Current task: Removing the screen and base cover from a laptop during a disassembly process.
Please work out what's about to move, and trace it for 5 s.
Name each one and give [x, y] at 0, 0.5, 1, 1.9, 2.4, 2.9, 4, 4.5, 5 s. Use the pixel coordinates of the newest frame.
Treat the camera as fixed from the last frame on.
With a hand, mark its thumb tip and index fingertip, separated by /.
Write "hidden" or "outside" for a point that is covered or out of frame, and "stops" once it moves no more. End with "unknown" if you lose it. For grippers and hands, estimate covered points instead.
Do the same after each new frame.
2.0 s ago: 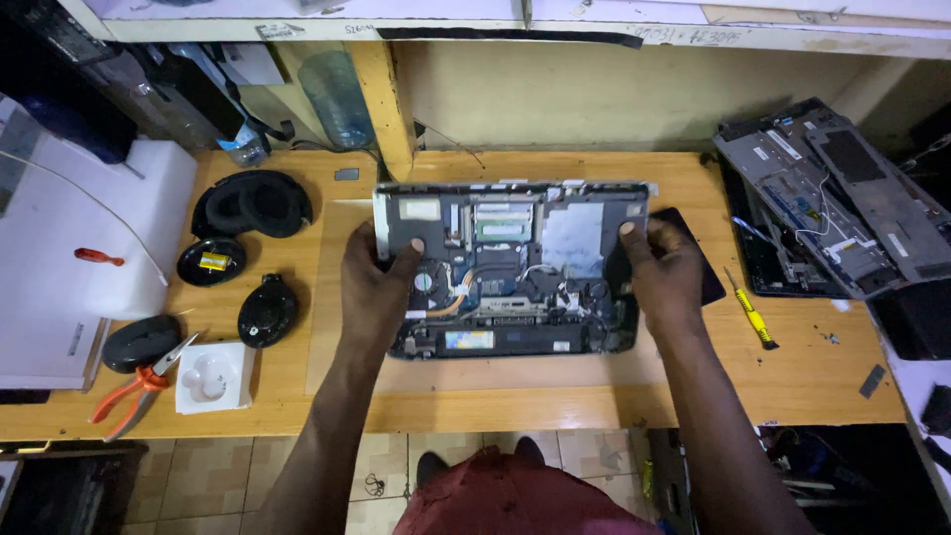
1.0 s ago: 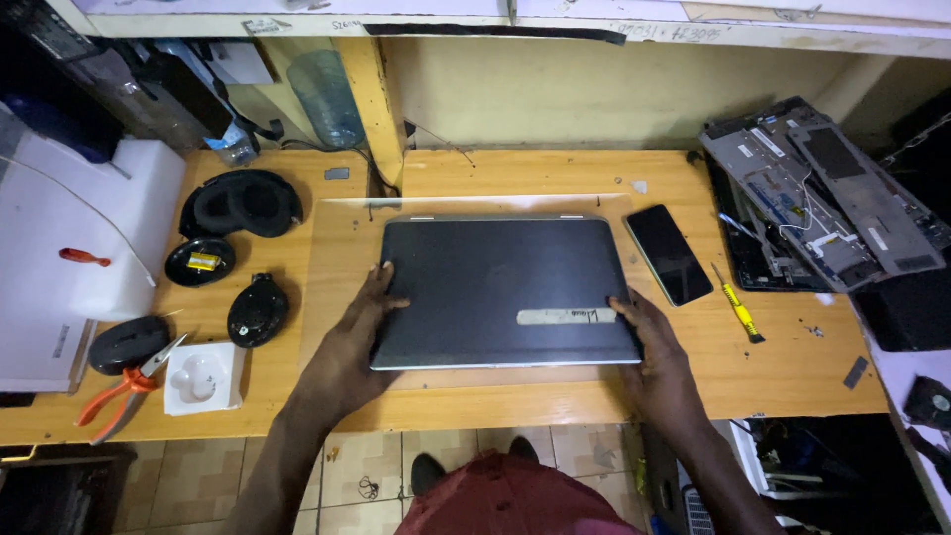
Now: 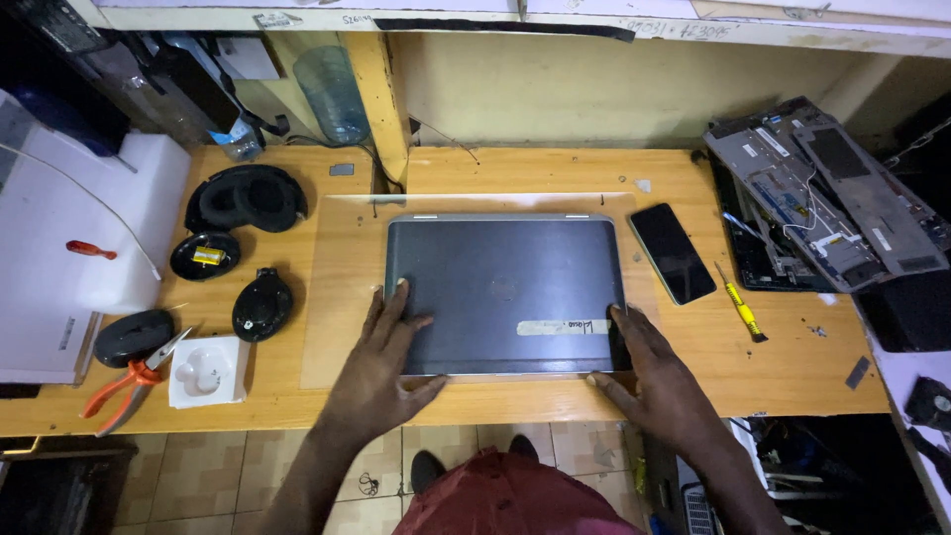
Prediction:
dark grey laptop: [502, 294] [506, 294] [511, 292] [504, 298] [499, 291] [493, 255] [486, 224] stops
left hand: [449, 380]/[430, 320] [497, 381]/[439, 297] [445, 368]/[426, 308] [401, 270]/[373, 234] [346, 236]/[381, 216] [356, 149]/[376, 187] [281, 294]/[268, 291] [25, 279]/outside outside
right hand: [595, 379]/[615, 309] [589, 381]/[622, 306] [601, 368]/[637, 296] [577, 368]/[620, 303] [584, 307]/[620, 295] [583, 313]/[618, 301] [481, 310]/[485, 275] [249, 310]/[240, 254] outside

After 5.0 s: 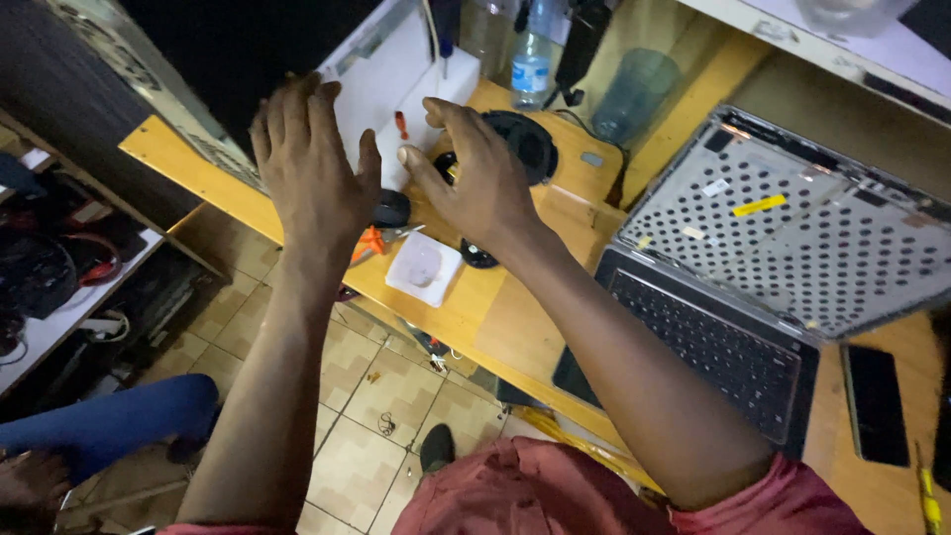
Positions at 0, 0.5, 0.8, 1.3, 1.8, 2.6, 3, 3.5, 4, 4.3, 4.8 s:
laptop LCD screen panel: [371, 74] [413, 85] [414, 91] [466, 200] [498, 273] [618, 345] [707, 387] [773, 369] [748, 382] [717, 385] [704, 385]
left hand: [366, 137]/[336, 89] [385, 128]/[371, 109] [350, 149]/[361, 126] [364, 271]/[372, 246] [454, 352]/[480, 312] [561, 323]/[509, 246] [671, 380]/[635, 280] [658, 316]/[660, 290] [630, 323]/[647, 326] [617, 328]/[631, 330] [639, 341]/[655, 338]
right hand: [409, 152]/[426, 107] [407, 131]/[424, 91] [440, 131]/[459, 96] [620, 149]/[548, 134] [626, 217]/[605, 205] [745, 351]/[746, 322] [837, 422]/[833, 401] outside [929, 486]/[895, 458] [913, 487]/[854, 440] [803, 437]/[842, 422]

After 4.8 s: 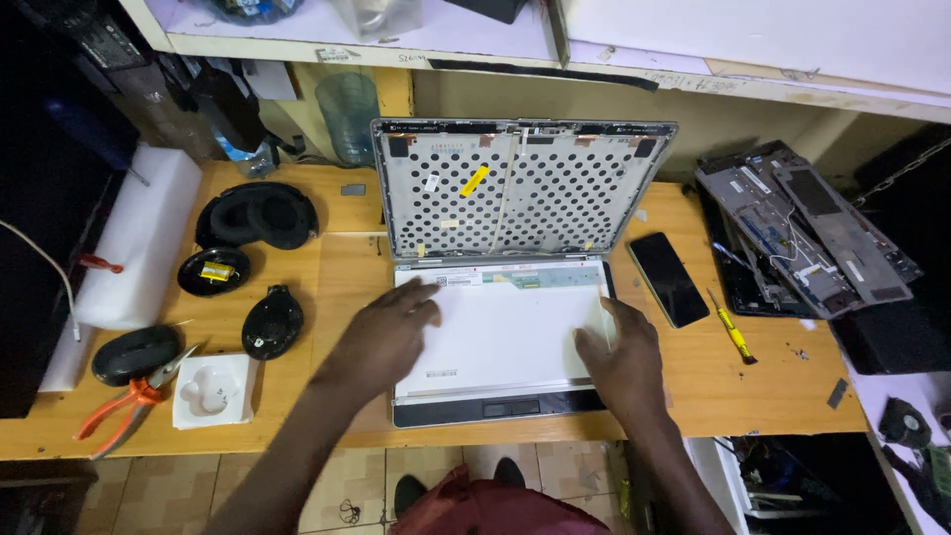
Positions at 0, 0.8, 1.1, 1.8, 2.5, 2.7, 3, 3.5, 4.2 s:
left hand: [420, 333]/[435, 320] [530, 268]/[527, 238] [524, 270]/[520, 271] [521, 271]/[519, 260] [521, 273]/[520, 268] [521, 273]/[523, 269] [523, 272]/[526, 268] [527, 263]/[524, 260] [529, 264]/[520, 259]
right hand: [582, 331]/[604, 300] [543, 262]/[554, 231] [542, 271]/[546, 267] [544, 277]/[538, 239] [542, 262]/[542, 261] [545, 263]/[545, 263] stops

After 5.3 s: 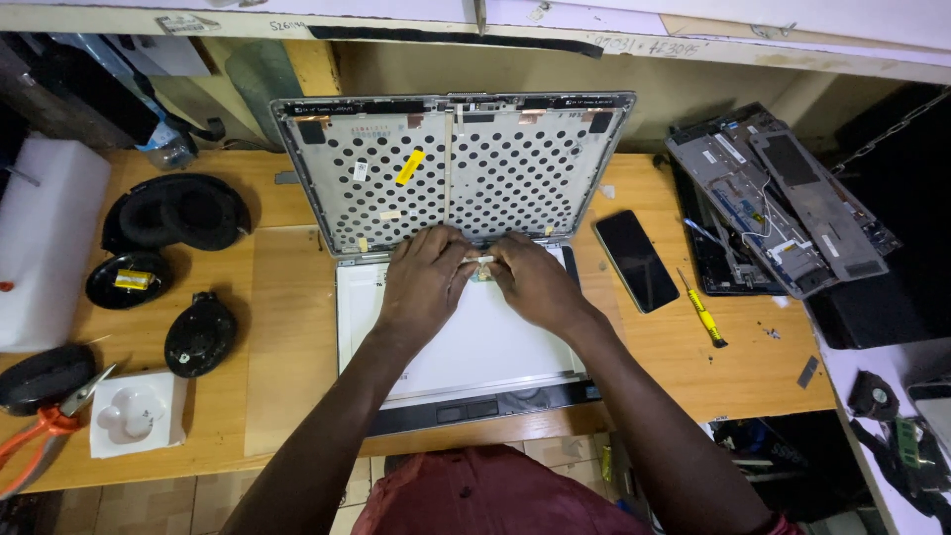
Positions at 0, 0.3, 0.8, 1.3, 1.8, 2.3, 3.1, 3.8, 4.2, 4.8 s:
left hand: [476, 264]/[468, 256] [474, 266]/[466, 256] [464, 285]/[469, 276] [463, 286]/[471, 276] [465, 286]/[472, 276] [465, 286]/[473, 276] [465, 286]/[473, 276] [464, 287]/[473, 277] stops

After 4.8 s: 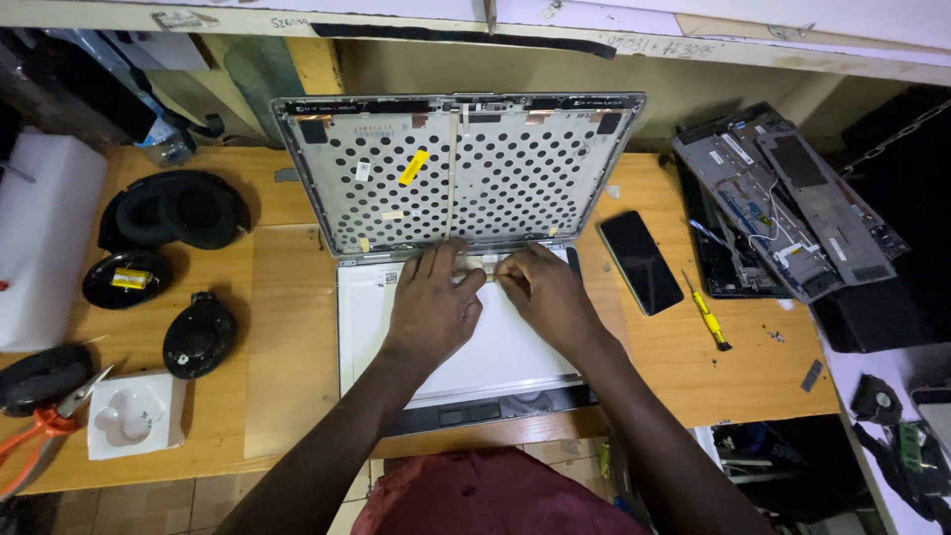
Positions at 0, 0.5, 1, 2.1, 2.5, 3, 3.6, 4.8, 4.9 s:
left hand: [472, 292]/[474, 285] [475, 284]/[475, 277] [476, 285]/[475, 277] [463, 407]/[412, 302] [510, 354]/[487, 255] [516, 354]/[489, 269] [510, 355]/[477, 271] [428, 341]/[360, 306] [423, 340]/[349, 309]
right hand: [503, 283]/[502, 276] [501, 280]/[499, 279] [501, 279]/[502, 280] [498, 283]/[500, 264] [490, 291]/[491, 289] [489, 302]/[485, 293] [496, 304]/[488, 295] [543, 311]/[575, 293] [549, 311]/[572, 309]

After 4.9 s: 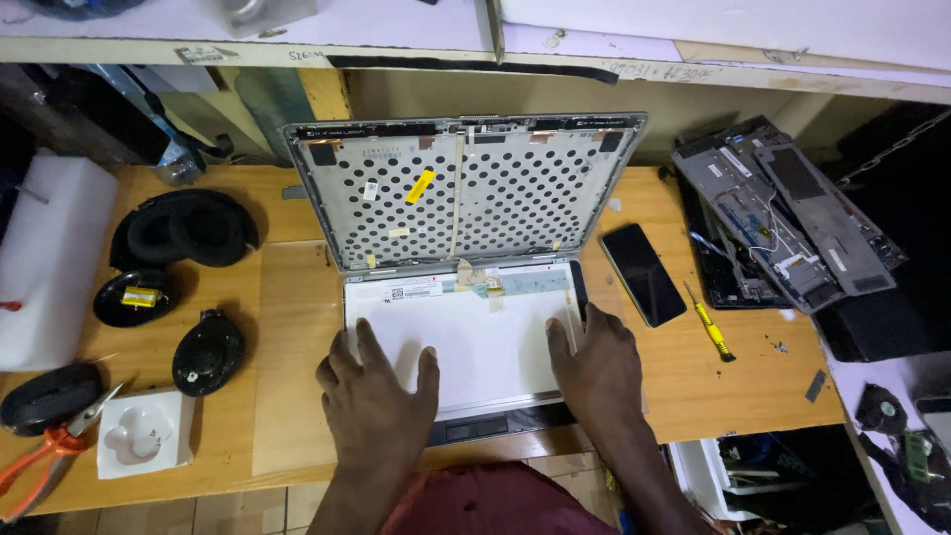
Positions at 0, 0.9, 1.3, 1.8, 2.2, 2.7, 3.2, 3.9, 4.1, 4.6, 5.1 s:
laptop LCD screen panel: [467, 342] [476, 339] [480, 240] [471, 209] [470, 205] [466, 200] [468, 195] [469, 199] [471, 202] [467, 212] [467, 210]
left hand: [430, 353]/[357, 323] [349, 316]/[346, 300] [333, 269]/[344, 238] [337, 225]/[329, 201] [335, 218]/[297, 196] [329, 218]/[344, 226] [330, 215]/[349, 225] [324, 215]/[352, 238] [326, 217]/[351, 245] [322, 228]/[355, 241] [323, 236]/[354, 254]
right hand: [555, 323]/[577, 320] [591, 297]/[590, 291] [654, 239]/[623, 226] [599, 207]/[613, 193] [597, 202]/[612, 190] [581, 208]/[609, 184] [609, 205]/[617, 172] [595, 212]/[583, 237] [596, 223]/[582, 238] [590, 254]/[588, 239] [573, 266]/[587, 259]

